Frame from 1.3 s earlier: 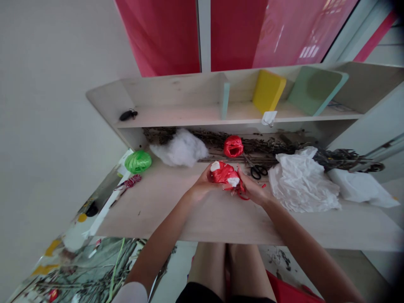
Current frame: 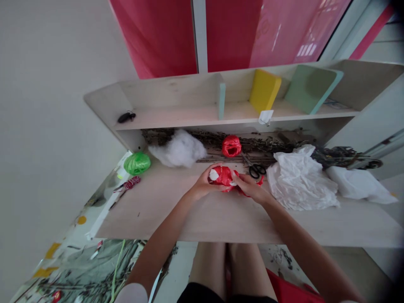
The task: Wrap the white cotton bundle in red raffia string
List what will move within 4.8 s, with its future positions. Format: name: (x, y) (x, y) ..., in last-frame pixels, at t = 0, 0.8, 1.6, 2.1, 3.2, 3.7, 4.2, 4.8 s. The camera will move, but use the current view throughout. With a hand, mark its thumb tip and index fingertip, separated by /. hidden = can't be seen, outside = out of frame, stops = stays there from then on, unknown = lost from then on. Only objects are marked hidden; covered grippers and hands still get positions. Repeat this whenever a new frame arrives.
white cotton bundle wrapped in red raffia: (222, 177) (212, 167) (210, 164) (214, 166) (212, 165) (209, 164) (198, 160) (199, 161)
loose red raffia strand: (240, 188) (221, 188) (222, 182) (226, 179) (224, 180) (226, 190) (222, 183) (225, 184)
left hand: (227, 190)/(223, 165) (212, 173)/(212, 160) (216, 171)/(206, 156) (220, 174)/(208, 159) (218, 172)/(207, 159) (216, 170)/(204, 158) (204, 162)/(194, 154) (204, 162)/(198, 156)
right hand: (230, 173)/(234, 187) (226, 179)/(219, 183) (218, 188)/(216, 186) (218, 186)/(220, 190) (219, 186)/(220, 190) (217, 188)/(218, 183) (219, 188)/(225, 190) (221, 182)/(222, 190)

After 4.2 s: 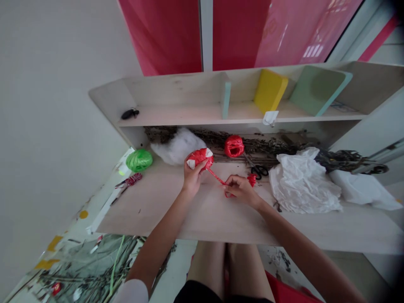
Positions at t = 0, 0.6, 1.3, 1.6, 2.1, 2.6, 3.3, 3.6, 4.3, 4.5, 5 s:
white cotton bundle wrapped in red raffia: (200, 159) (202, 160) (213, 167) (217, 170) (221, 173) (220, 178) (216, 171) (216, 171) (208, 164) (210, 167) (212, 168)
loose red raffia strand: (223, 183) (226, 184) (228, 185) (230, 184) (232, 185) (232, 188) (233, 173) (235, 174) (253, 159) (257, 156) (243, 161)
left hand: (207, 161)/(197, 153) (207, 161)/(200, 155) (207, 162)/(210, 160) (210, 163)/(216, 165) (212, 164)/(225, 174) (221, 170)/(223, 173) (215, 165)/(215, 165) (215, 165)/(214, 165) (207, 159)/(207, 159) (209, 160)/(209, 160) (208, 160)/(210, 161)
right hand: (220, 187)/(227, 190) (223, 182)/(224, 189) (226, 181)/(226, 188) (225, 180)/(227, 186) (228, 178)/(230, 185) (227, 179)/(231, 186) (236, 172)/(234, 176) (238, 170)/(237, 182) unknown

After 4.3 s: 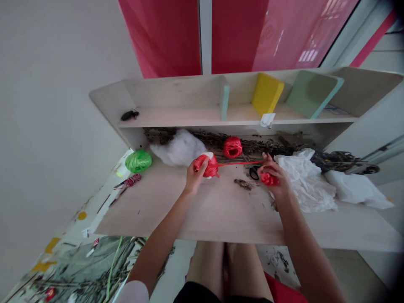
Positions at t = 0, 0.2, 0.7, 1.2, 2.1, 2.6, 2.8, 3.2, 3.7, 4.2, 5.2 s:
white cotton bundle wrapped in red raffia: (206, 165) (209, 167) (210, 168) (207, 166) (210, 169) (211, 169) (213, 171) (212, 170) (215, 172) (214, 171) (213, 169)
loose red raffia strand: (250, 160) (254, 156) (241, 162) (238, 166) (238, 167) (237, 169) stops
left hand: (206, 160)/(206, 160) (208, 161)/(208, 161) (207, 161)/(209, 161) (204, 159)/(206, 159) (209, 161)/(210, 162) (209, 162)/(210, 163) stops

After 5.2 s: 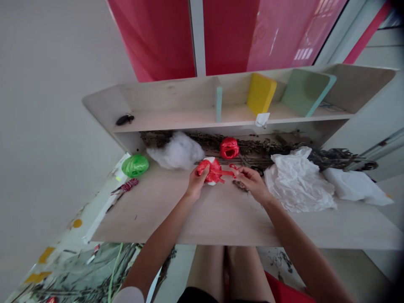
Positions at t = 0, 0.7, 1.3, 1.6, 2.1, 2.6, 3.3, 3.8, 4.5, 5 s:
white cotton bundle wrapped in red raffia: (210, 171) (212, 171) (208, 168) (210, 168) (214, 172) (220, 178) (220, 179) (214, 175) stops
loose red raffia strand: (233, 172) (232, 171) (231, 170) (232, 171) (233, 174) (234, 179) (234, 180) (230, 186) (231, 187) (234, 189)
left hand: (208, 166)/(208, 167) (206, 166)/(210, 166) (207, 166)/(205, 165) (206, 166)/(205, 165) (204, 164)/(212, 163) (210, 167)/(220, 171) (222, 180)/(223, 171) (213, 168)/(217, 169) stops
right hand: (235, 171)/(238, 178) (233, 171)/(235, 178) (233, 172)/(234, 177) (231, 173)/(233, 179) (225, 176)/(228, 179) (225, 177)/(221, 175) (222, 179)/(228, 181) (229, 174)/(229, 178) (231, 173)/(233, 181) (231, 174)/(232, 181)

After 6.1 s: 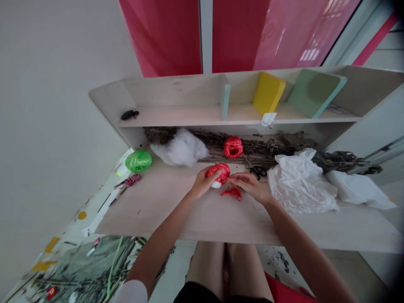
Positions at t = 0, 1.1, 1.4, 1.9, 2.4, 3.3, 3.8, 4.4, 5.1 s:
loose red raffia strand: (232, 192) (231, 190) (230, 193) (248, 198) (248, 200) (246, 194) (244, 196) (242, 198) (247, 199)
left hand: (221, 170)/(222, 169) (220, 170)/(221, 167) (219, 168)/(220, 168) (217, 166)/(219, 168) (219, 169)/(220, 168) (211, 165)/(216, 161) (207, 162)/(212, 159) (206, 160)/(211, 157) (218, 166)/(220, 172)
right hand: (230, 180)/(227, 183) (235, 181)/(230, 183) (236, 178)/(229, 178) (236, 175)/(233, 177) (232, 176)/(231, 178) (238, 170)/(238, 175) (235, 172)/(236, 178) (234, 170)/(235, 175) (236, 173)/(238, 178)

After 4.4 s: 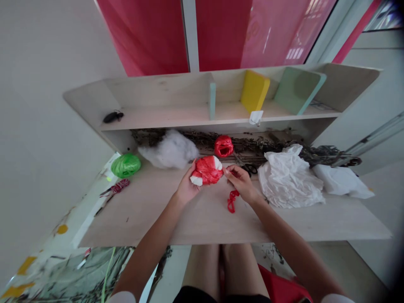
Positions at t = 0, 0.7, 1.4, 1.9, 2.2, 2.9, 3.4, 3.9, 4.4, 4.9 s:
white cotton bundle wrapped in red raffia: (207, 171) (216, 174) (210, 174) (204, 170) stops
loose red raffia strand: (233, 198) (238, 199) (237, 195) (236, 185) (237, 188) (229, 181) (235, 182) (235, 184) (235, 184) (231, 182)
left hand: (196, 161)/(201, 157) (208, 167)/(211, 172) (214, 171)/(215, 172) (208, 166)/(207, 166) (208, 168)/(208, 167) (208, 168)/(207, 168) (210, 170)/(209, 169) (212, 172)/(212, 170) (212, 173)/(213, 170) (205, 174)/(208, 168)
right hand: (224, 170)/(226, 175) (226, 174)/(229, 178) (225, 174)/(225, 184) (230, 168)/(233, 177) (230, 168)/(235, 179) (221, 178)/(223, 181) (228, 170)/(232, 180) (231, 170)/(233, 178) (229, 170)/(231, 178) (226, 172)/(225, 182)

